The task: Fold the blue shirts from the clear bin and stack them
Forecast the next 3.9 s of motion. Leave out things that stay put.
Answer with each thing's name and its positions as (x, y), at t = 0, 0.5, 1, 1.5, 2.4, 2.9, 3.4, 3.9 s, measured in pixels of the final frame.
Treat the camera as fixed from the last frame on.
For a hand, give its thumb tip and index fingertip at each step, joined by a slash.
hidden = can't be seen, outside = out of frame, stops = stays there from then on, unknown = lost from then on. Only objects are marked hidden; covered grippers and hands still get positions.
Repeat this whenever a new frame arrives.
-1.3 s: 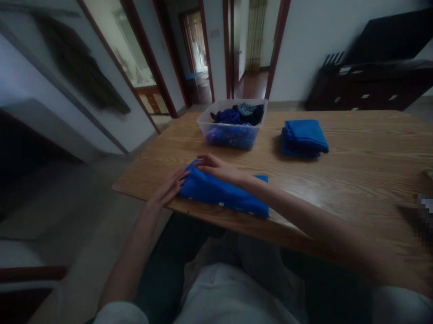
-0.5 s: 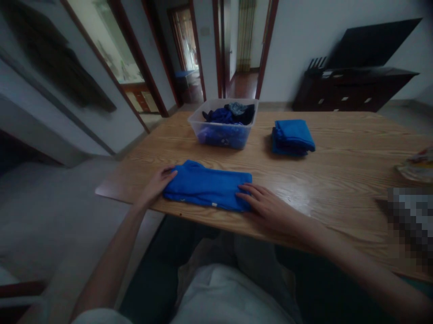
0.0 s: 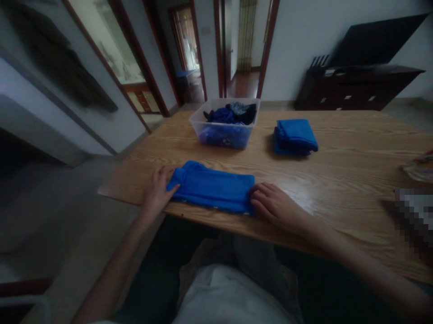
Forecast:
light blue shirt with white Dalian marathon print: (211, 189) (218, 188) (262, 215) (265, 200) (254, 197) (256, 199) (263, 214) (279, 223)
left hand: (179, 183)/(175, 170) (203, 169)/(199, 162) (263, 186)/(266, 173) (254, 200)/(251, 202) (246, 180)/(243, 169) (248, 208)/(243, 177) (223, 194)/(224, 179) (261, 213)/(259, 194)
right hand: (255, 203)/(250, 202) (256, 203)/(247, 202) (301, 250)/(286, 244) (271, 186)/(262, 176) (267, 190)/(262, 178) (258, 193)/(256, 182) (275, 207)/(289, 213) (277, 205)/(274, 178)

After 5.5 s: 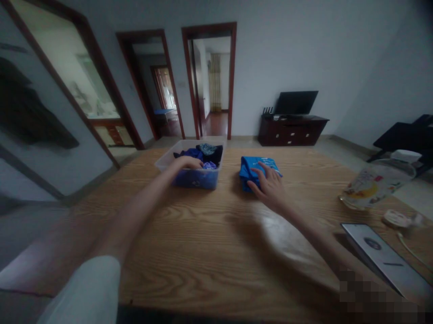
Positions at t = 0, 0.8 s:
blue gradient shirt with white YANTAI print: (194, 174) (224, 216)
left hand: (206, 171)/(206, 168) (232, 176)/(236, 186)
right hand: (249, 182)/(251, 170) (232, 215)/(233, 185)

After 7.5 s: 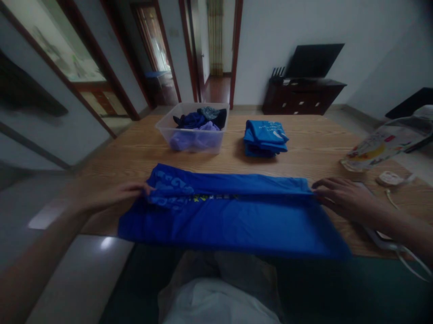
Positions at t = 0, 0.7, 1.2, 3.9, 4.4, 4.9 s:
blue gradient shirt with white YANTAI print: (230, 212) (233, 209) (227, 194) hidden (232, 210) (234, 206)
left hand: (146, 190)/(153, 192) (168, 169)/(167, 167) (166, 172)/(169, 159) unknown
right hand: (317, 197)/(312, 198) (294, 175)/(294, 178) (294, 174)/(288, 168) unknown

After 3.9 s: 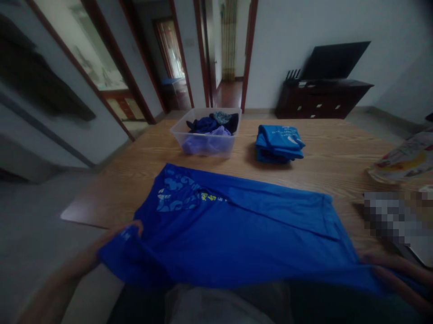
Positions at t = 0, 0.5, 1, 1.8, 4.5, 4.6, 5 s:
blue gradient shirt with white YANTAI print: hidden (242, 217) (244, 213) (245, 215) (210, 210) (207, 212) (190, 209)

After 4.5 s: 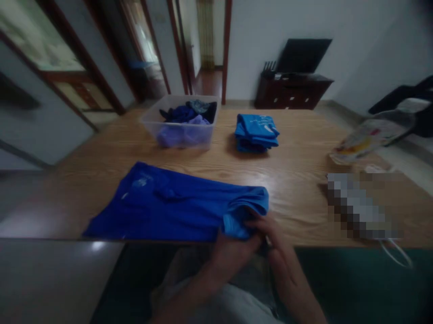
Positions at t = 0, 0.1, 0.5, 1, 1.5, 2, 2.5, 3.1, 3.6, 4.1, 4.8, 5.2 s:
blue gradient shirt with white YANTAI print: (189, 205) (185, 207) (168, 206) (171, 204) (164, 204) (165, 204) (197, 202) (210, 207) (212, 227) (210, 209) (212, 203) (223, 202)
left hand: (264, 229)/(261, 217) (224, 211)/(224, 199) (145, 190)/(148, 190) (145, 204)/(138, 180) (130, 183)/(131, 183) (137, 179)/(125, 179) (186, 166)/(181, 164) (204, 266)/(210, 252) (189, 279)/(199, 264) (190, 185)/(189, 190) (211, 223)/(210, 194) (199, 200)/(205, 187)
right hand: (259, 242)/(245, 220) (235, 238)/(224, 208) (202, 238)/(197, 216) (199, 239)/(195, 215) (198, 234)/(193, 213) (211, 219)/(191, 211) (232, 228)/(222, 225) (243, 245)/(221, 238) (238, 278)/(223, 266) (227, 185)/(225, 184) (224, 237)/(215, 204) (220, 267)/(220, 222)

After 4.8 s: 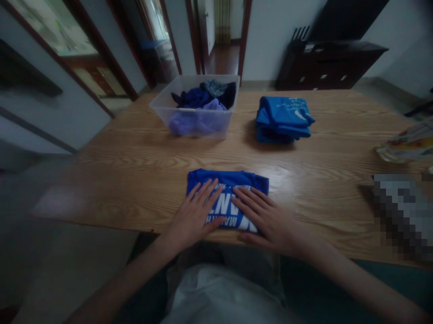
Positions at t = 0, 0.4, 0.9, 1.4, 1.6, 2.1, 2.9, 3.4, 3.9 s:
blue gradient shirt with white YANTAI print: (227, 199) (240, 199) (247, 212) (247, 218) (247, 218) (249, 231) (250, 195) (266, 187) (289, 173)
left hand: (226, 220)/(225, 189) (213, 195)/(219, 182) (238, 226)/(238, 182) (236, 248)/(238, 196) (235, 238)/(240, 196) (230, 252)/(241, 233) (250, 169)/(243, 159) (282, 161)/(280, 153) (284, 124)/(274, 125)
right hand: (240, 237)/(231, 201) (236, 270)/(236, 221) (248, 214)/(237, 189) (255, 250)/(251, 204) (259, 243)/(255, 200) (268, 262)/(257, 240) (264, 215)/(260, 193) (285, 191)/(290, 160) (314, 168)/(309, 162)

